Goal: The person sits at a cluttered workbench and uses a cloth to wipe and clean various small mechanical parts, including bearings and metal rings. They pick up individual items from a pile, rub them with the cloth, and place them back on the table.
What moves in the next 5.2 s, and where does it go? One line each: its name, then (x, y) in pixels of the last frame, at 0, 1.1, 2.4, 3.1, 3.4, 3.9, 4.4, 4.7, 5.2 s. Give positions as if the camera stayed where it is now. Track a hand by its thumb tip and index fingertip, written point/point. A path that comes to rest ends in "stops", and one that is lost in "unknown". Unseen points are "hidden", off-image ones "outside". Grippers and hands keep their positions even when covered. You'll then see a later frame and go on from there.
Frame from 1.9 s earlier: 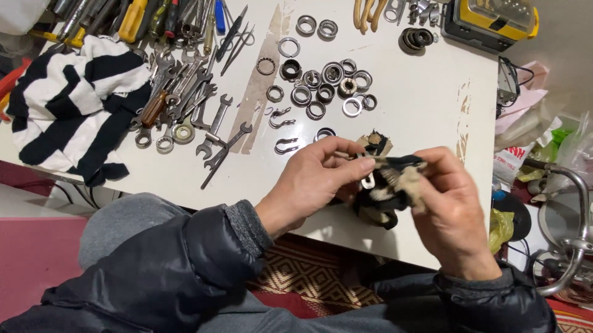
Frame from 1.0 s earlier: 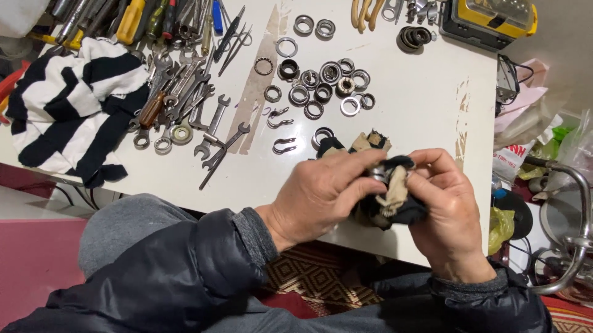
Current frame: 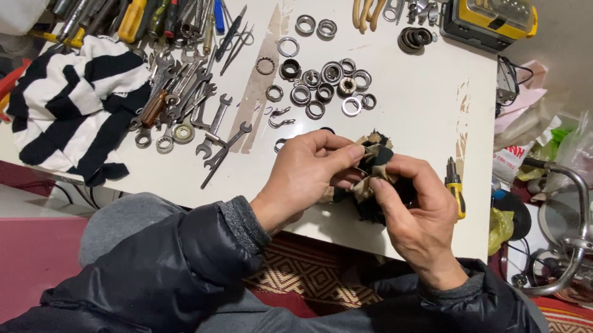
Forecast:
black and beige cloth: (375, 178) (363, 179) (418, 187) (404, 180) (401, 169) (404, 176) (406, 179) (410, 179) (413, 184)
U-shaped metal clamp with holes: (281, 117) (281, 117) (281, 117) (283, 117) (294, 110) (364, 160) (373, 161) (388, 161) (394, 169)
left hand: (361, 150)/(357, 154) (362, 153)/(354, 155) (320, 168)/(307, 175) (284, 126)/(277, 108) (292, 115)/(289, 104) (367, 169)/(383, 143) (377, 173)/(379, 153) (389, 173)/(398, 148) (392, 179)/(401, 157)
right hand: (379, 181)/(385, 167) (372, 178)/(373, 173) (427, 187)/(427, 178) (361, 224)/(366, 200) (379, 198)/(385, 195) (402, 186)/(392, 159) (403, 191)/(402, 175) (402, 186)/(403, 165) (415, 198)/(409, 162)

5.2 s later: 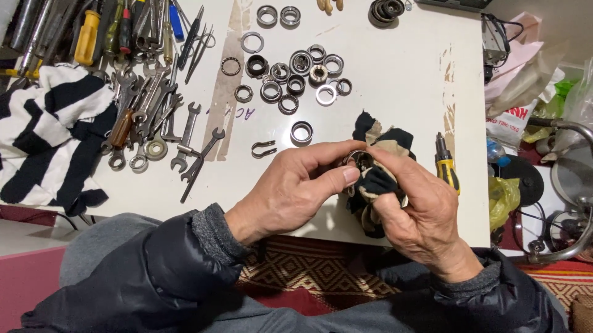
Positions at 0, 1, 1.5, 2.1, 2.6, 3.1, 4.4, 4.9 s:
black and beige cloth: (380, 174) (361, 175) (364, 174) (361, 180) (365, 180) (365, 182) (375, 179) (360, 189)
U-shaped metal clamp with holes: (359, 161) (348, 151) (342, 158) (344, 165) (349, 167) (342, 163) (356, 151) (357, 160)
left hand: (353, 173)/(365, 147) (344, 166)/(357, 134) (345, 165)/(353, 150) (339, 171)/(354, 155) (355, 173)/(359, 159) (345, 167)/(350, 156) (347, 167)/(346, 155) (347, 169)/(351, 155)
right hand: (382, 190)/(374, 150) (365, 165)/(366, 147) (373, 176)/(375, 173) (363, 174)/(359, 165) (381, 159)/(372, 161) (371, 169)/(363, 164) (394, 148)/(394, 135) (371, 166)/(367, 140)

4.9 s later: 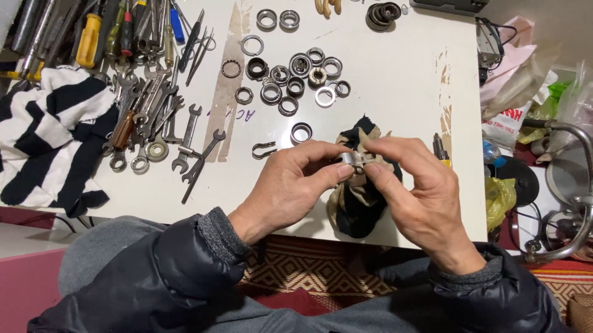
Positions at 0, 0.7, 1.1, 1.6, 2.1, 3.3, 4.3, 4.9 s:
black and beige cloth: (359, 190) (359, 190) (359, 190) (364, 179) (381, 172) (360, 175) (356, 204) (370, 181)
U-shaped metal clamp with holes: (357, 160) (362, 177) (366, 174) (367, 179) (361, 174) (370, 200) (366, 201) (358, 167)
left hand: (347, 169)/(350, 156) (353, 165)/(365, 167) (358, 181)/(369, 163) (359, 189)/(370, 165) (355, 185)/(365, 162) (373, 195)/(372, 186) (370, 189)/(362, 188) (367, 181)/(363, 148)
right hand: (370, 166)/(366, 140) (368, 177)/(365, 169) (371, 178)/(370, 166) (372, 198)/(390, 173) (422, 167)/(407, 152) (379, 183)/(383, 181) (367, 188)/(381, 184) (397, 178)/(403, 164)

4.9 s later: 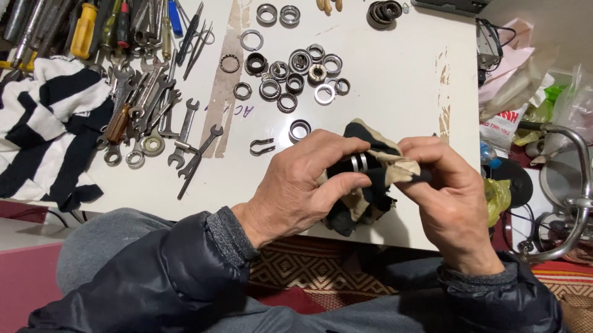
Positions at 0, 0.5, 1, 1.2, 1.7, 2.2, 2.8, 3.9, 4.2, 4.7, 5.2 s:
black and beige cloth: (371, 178) (364, 197) (369, 182) (379, 175) (360, 196) (359, 199) (361, 199) (367, 197) (361, 197) (370, 200) (367, 188)
U-shaped metal clamp with holes: (359, 164) (350, 178) (353, 157) (349, 159) (364, 176) (362, 184) (360, 180) (362, 162) (358, 151) (360, 158) hidden
left hand: (367, 178)/(364, 145) (372, 194)/(358, 172) (354, 162)/(353, 153) (354, 169)/(344, 162) (362, 185)/(368, 166) (366, 197)/(369, 177) (365, 192)/(361, 179) (363, 180)/(359, 176) (361, 182)/(361, 176) (369, 189)/(364, 185) (363, 188)/(354, 185)
right hand: (396, 176)/(403, 162) (396, 168)/(377, 164) (412, 142)/(408, 163) (441, 146)/(437, 161) (378, 188)/(385, 172) (368, 201)/(384, 185) (376, 185)/(381, 171) (384, 162)/(384, 157) (381, 166)/(372, 161) (378, 164)/(377, 169) (390, 157)/(386, 153)

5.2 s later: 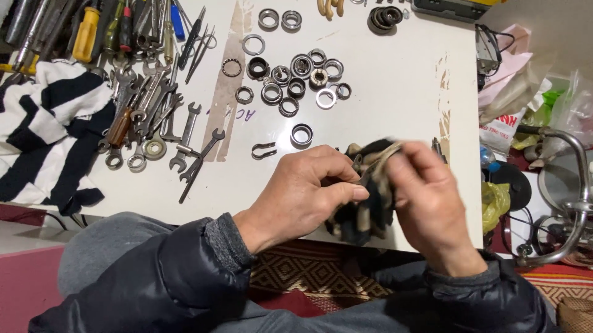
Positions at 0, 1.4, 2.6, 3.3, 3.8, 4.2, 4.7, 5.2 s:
black and beige cloth: (368, 192) (389, 180) (359, 202) (357, 196) (355, 199) (357, 201) stops
U-shaped metal clamp with holes: hidden (363, 171) (355, 189) (354, 183) (354, 179) (354, 178) (353, 177) (357, 186)
left hand: (364, 192)/(356, 189) (361, 188)/(358, 191) (364, 195)/(351, 187) (368, 201)/(347, 203) (352, 178)/(347, 175) (358, 182)/(349, 190) (351, 178)/(348, 175) (339, 188)/(355, 184)
right hand: (391, 161)/(386, 158) (427, 139)/(435, 129) (372, 187)/(387, 180) (369, 189)/(382, 179) (367, 183)/(367, 166) (369, 180)/(378, 166) (372, 178)/(379, 165) (368, 188)/(376, 173)

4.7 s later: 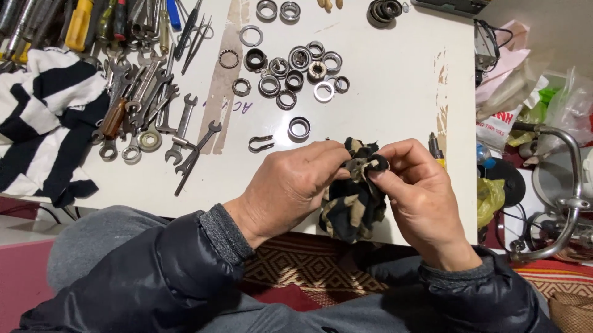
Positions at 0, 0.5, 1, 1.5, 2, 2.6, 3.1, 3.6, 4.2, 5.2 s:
black and beige cloth: (354, 194) (356, 197) (350, 198) (357, 182) (356, 194) (352, 200) (349, 202) (360, 194) (363, 191) (364, 178)
U-shaped metal clamp with holes: (354, 168) (358, 178) (352, 162) (347, 147) (356, 159) (357, 172) (350, 185) hidden hidden (339, 146)
left hand: (352, 169)/(349, 167) (339, 181)/(356, 176) (341, 166)/(352, 165) (337, 144)/(343, 149) (358, 167)/(361, 152) (360, 184)/(372, 160) (353, 197)/(371, 183) (368, 187)/(374, 163) (367, 179)/(369, 157) (335, 133)/(341, 131)
right hand: (372, 170)/(379, 158) (368, 180)/(376, 165) (357, 195)/(360, 175) (389, 164)/(398, 146) (373, 173)/(376, 161) (369, 186)/(376, 174) (362, 199)/(375, 192) (387, 171)/(394, 156) (383, 167)/(393, 156) (418, 154)/(409, 138)

